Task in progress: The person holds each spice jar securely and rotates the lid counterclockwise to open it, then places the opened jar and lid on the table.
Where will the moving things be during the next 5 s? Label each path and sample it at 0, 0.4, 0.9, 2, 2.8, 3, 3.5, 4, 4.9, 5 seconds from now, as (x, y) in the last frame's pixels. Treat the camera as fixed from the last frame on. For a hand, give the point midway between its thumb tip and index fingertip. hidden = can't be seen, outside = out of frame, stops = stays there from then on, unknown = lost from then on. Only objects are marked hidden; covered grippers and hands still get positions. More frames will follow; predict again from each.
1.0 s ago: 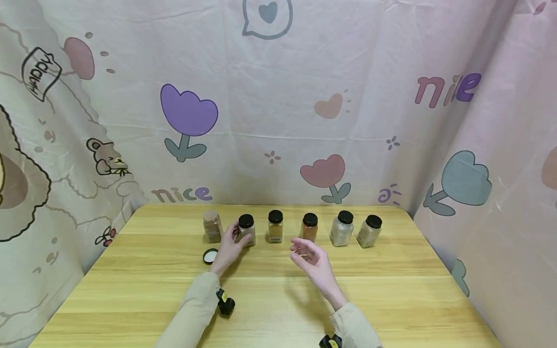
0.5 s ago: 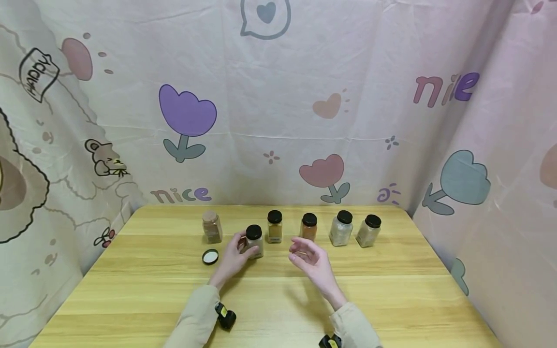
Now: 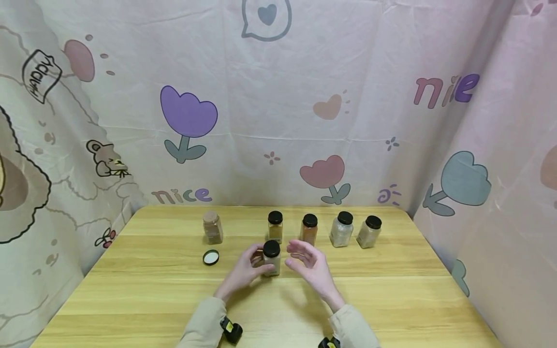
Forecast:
glass jar of gray-beige spice: (272, 265) (281, 272) (286, 275) stops
black jar lid with white liner: (272, 248) (280, 255) (286, 258) stops
left hand: (267, 260) (275, 269) (281, 272) stops

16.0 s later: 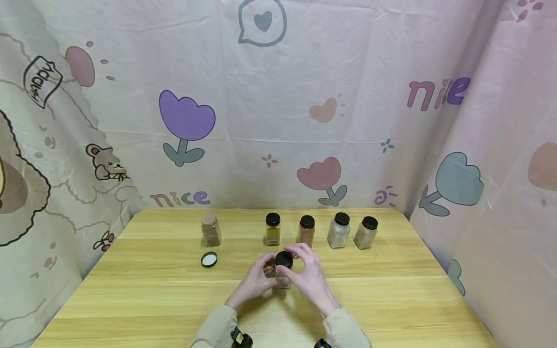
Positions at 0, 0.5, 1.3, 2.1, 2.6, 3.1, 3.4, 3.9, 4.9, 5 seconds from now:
black jar lid with white liner: (284, 259) (284, 259) (283, 260) (284, 260) (284, 259) (284, 259) (284, 259) (284, 259) (293, 251) (293, 250)
right hand: (275, 262) (275, 262) (275, 263) (275, 263) (275, 262) (274, 261) (275, 261) (275, 261) (281, 250) (282, 250)

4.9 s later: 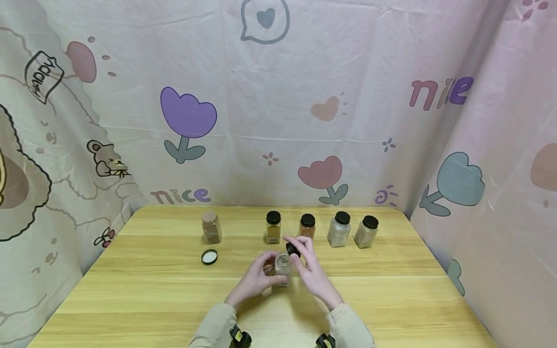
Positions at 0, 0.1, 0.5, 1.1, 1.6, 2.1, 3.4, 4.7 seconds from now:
glass jar of gray-beige spice: (283, 271) (282, 271) (279, 269) (269, 263) (258, 255) (246, 243) (240, 229) (240, 227)
black jar lid with white liner: (293, 249) (293, 249) (297, 247) (292, 251) (285, 259) (277, 262) (254, 260) (240, 253)
left hand: (281, 271) (280, 271) (277, 269) (266, 264) (253, 254) (241, 242) (233, 224) (219, 224)
right hand: (281, 248) (282, 248) (286, 247) (285, 251) (279, 263) (271, 263) (246, 261) (233, 255)

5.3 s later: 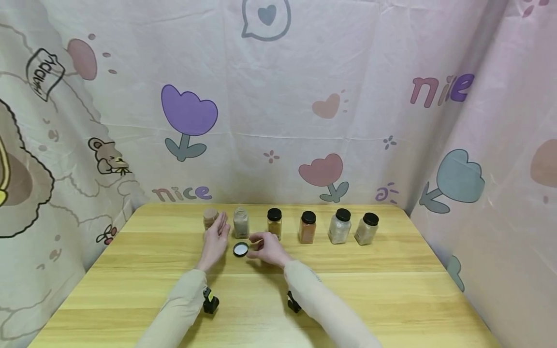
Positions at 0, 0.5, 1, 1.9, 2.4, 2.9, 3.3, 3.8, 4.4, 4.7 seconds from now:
black-lidded jar of yellow spice: (274, 224) (274, 224) (274, 224) (274, 224) (274, 225) (275, 231) (278, 242) (283, 257) (286, 264) (286, 264)
left hand: (219, 219) (220, 215) (243, 220) (265, 223) (267, 222) (271, 230) (274, 242) (279, 261) (281, 267) (281, 268)
right hand: (241, 250) (259, 244) (275, 245) (288, 247) (288, 248) (288, 248) (287, 249) (283, 251) (278, 255) (278, 254)

